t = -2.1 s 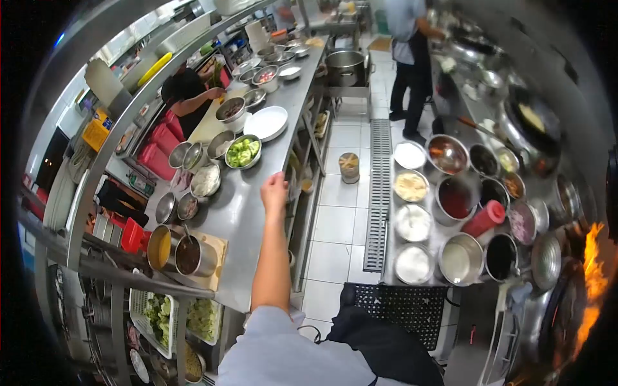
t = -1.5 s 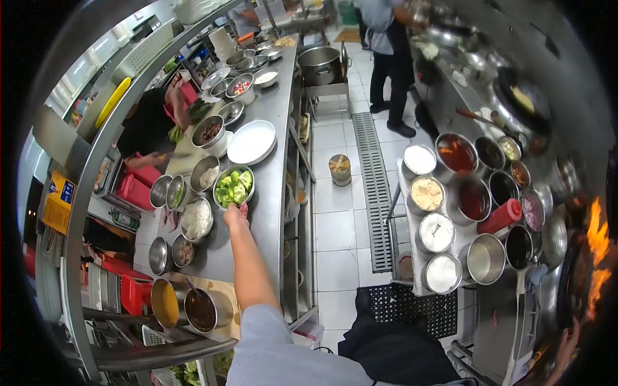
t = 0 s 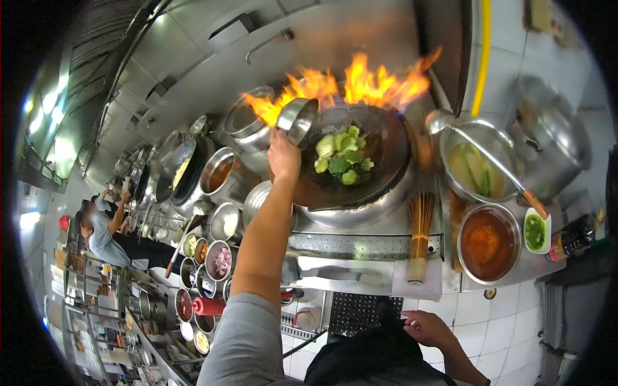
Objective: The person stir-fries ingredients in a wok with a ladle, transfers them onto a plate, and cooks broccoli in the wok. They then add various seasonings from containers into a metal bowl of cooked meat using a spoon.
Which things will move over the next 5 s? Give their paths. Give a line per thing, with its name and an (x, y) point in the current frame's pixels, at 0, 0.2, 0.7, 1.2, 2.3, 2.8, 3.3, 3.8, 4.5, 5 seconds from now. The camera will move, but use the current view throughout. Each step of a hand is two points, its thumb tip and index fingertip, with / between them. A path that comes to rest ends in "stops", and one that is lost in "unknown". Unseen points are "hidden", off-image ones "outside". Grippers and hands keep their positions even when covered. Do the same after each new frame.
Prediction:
small steel bowl: (297, 120) (268, 137) (152, 310) outside hidden hidden hidden outside hidden hidden
left hand: (286, 139)/(284, 134) (268, 158)/(269, 160) (168, 332)/(170, 329) outside outside outside/(221, 380) (246, 380)/(243, 375) outside outside unknown
right hand: (405, 330)/(404, 314) (391, 329)/(388, 314) (323, 341)/(314, 333) (227, 318)/(225, 310) (244, 344)/(247, 340) (295, 223)/(309, 218) (303, 215)/(312, 211) (301, 216)/(310, 212) (321, 208)/(316, 190) (216, 367)/(215, 359)

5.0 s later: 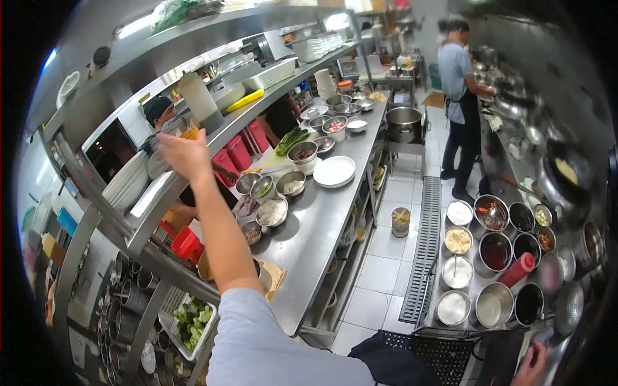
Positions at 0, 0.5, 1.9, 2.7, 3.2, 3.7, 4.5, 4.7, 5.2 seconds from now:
yellow and blue carton: (189, 134) (174, 145) hidden hidden hidden hidden (490, 357) (372, 336) (176, 145)
left hand: (199, 130)/(158, 134) (183, 159)/(146, 149) unknown
right hand: (532, 348)/(536, 342) (483, 310)/(485, 302) unknown

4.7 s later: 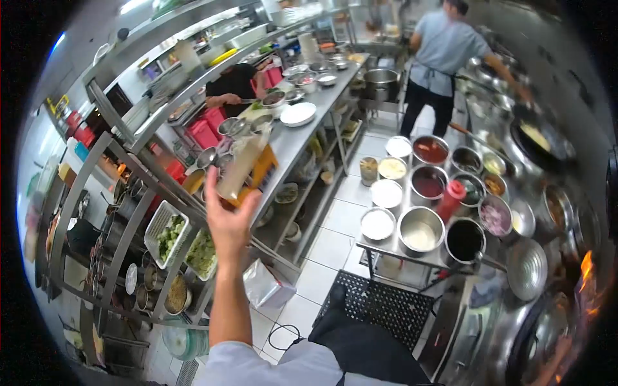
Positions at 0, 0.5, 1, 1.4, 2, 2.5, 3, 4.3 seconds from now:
yellow and blue carton: (247, 171) (169, 87) (173, 87) (173, 87) (173, 87) hidden hidden hidden
steel bowl of cooked meat: (273, 98) (273, 98) (273, 98) (272, 96) (274, 93) (340, 145) (348, 156) (343, 157)
long metal seasoning spoon: hidden (380, 185) (380, 185) (380, 185) (380, 185) (385, 183) (389, 182) (403, 175)
left hand: (259, 195)/(216, 168) (180, 83)/(156, 88) (247, 106)/(245, 105) (270, 105)/(272, 109) (266, 104)/(265, 105) (321, 152)/(318, 152) (331, 162)/(326, 162) (324, 161)/(320, 162)
right hand: (560, 338)/(565, 336) (560, 286)/(569, 283) (478, 232)/(488, 222) (387, 157)/(399, 157) (398, 181)/(408, 182) (398, 194)/(409, 184) (386, 175)/(388, 175) (411, 171)/(411, 175)

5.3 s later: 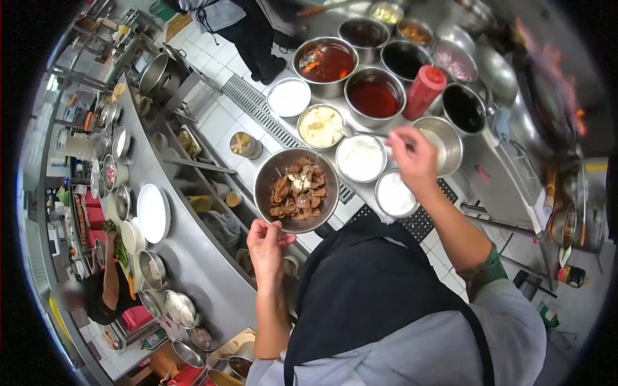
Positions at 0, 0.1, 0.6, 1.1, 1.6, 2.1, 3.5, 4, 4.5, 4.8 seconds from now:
steel bowl of cooked meat: (295, 190) (296, 190) (285, 196) (299, 184) (303, 197) (318, 194) (326, 200) (320, 211) (347, 195) (330, 197)
long metal seasoning spoon: (379, 135) (350, 123) (348, 120) (386, 151) (396, 157) (437, 161) (429, 191) (390, 156) (380, 152) (390, 146)
left hand: (276, 219)/(274, 227) (276, 221)/(274, 227) (269, 226)/(267, 232) (279, 212)/(277, 218) (283, 224)/(281, 228) (291, 221)/(288, 227) (299, 225)/(296, 229) (301, 240)/(299, 246) (328, 228)/(327, 234) (312, 235)/(310, 242)
right hand: (389, 137)/(390, 136) (365, 122)/(366, 120) (365, 112)/(364, 114) (400, 150)/(399, 149) (417, 153)/(416, 153) (457, 166)/(455, 164) (461, 187)/(458, 189) (410, 150)/(408, 152) (391, 143)/(393, 142) (419, 46)/(421, 36)

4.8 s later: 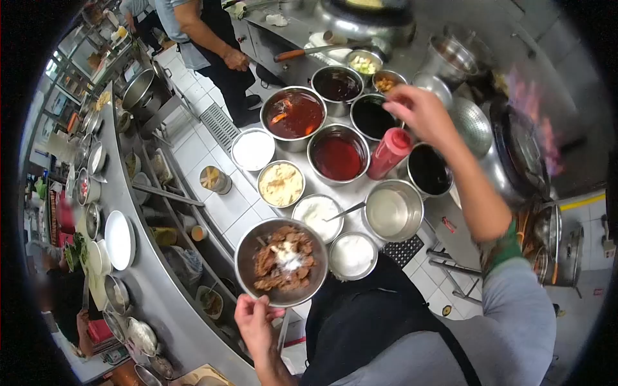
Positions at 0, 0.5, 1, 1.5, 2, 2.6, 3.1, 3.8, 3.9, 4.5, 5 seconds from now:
steel bowl of cooked meat: (281, 262) (294, 253) (321, 135) (351, 84) (355, 80) (321, 109) (342, 104) (351, 91) (356, 83) (376, 78) (366, 87)
metal sauce spoon: hidden (361, 76) (365, 66) (416, 47) (410, 47) (372, 78) stops
left hand: (262, 296)/(260, 302) (291, 300)/(293, 306) (308, 168)/(306, 174) (338, 111)/(336, 112) (340, 107)/(339, 108) (311, 139)/(306, 142) (328, 132)/(326, 136) (335, 112)/(331, 116) (340, 101)/(338, 105) (360, 94)/(358, 96) (348, 104)/(347, 106)
right hand: (386, 111)/(390, 99) (356, 67)/(354, 68) (394, 52)/(391, 54) (442, 52)/(442, 45) (441, 46)/(438, 42) (380, 68)/(380, 72) (394, 71)/(391, 70) (405, 77)/(401, 79) (411, 72)/(406, 73) (409, 75)/(405, 77) (405, 82)/(402, 85)

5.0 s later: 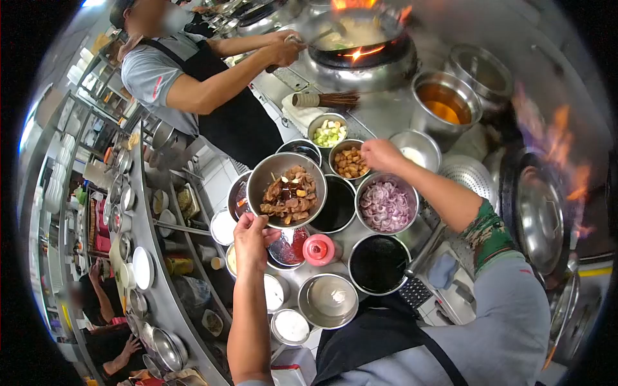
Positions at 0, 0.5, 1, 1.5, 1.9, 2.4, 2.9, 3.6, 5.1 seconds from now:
steel bowl of cooked meat: (287, 190) (289, 187) (294, 184) (297, 178) (314, 170) (263, 212) (243, 232) (285, 160) (275, 183)
metal spoon for fried garlic: (358, 157) (371, 155) (366, 159) (374, 137) (364, 125) hidden hidden (378, 157) (378, 157)
handful of chopped scallion pieces: (329, 133) (329, 133) (329, 133) (329, 133) (329, 133) (321, 136) (322, 138) (306, 125) (277, 173)
left hand: (263, 215)/(261, 218) (267, 210)/(264, 213) (271, 207)/(269, 210) (275, 201)/(273, 204) (292, 194)/(289, 196) (242, 243)/(239, 246) (228, 263)/(227, 267) (268, 183)/(267, 185) (259, 209)/(256, 212)
right hand: (368, 154)/(367, 156) (379, 146)/(377, 150) (375, 154)/(374, 157) (388, 129)/(384, 133) (385, 135)/(376, 126) (330, 141)/(321, 126) (325, 132)/(320, 129) (310, 137)/(300, 129) (312, 134)/(309, 130)

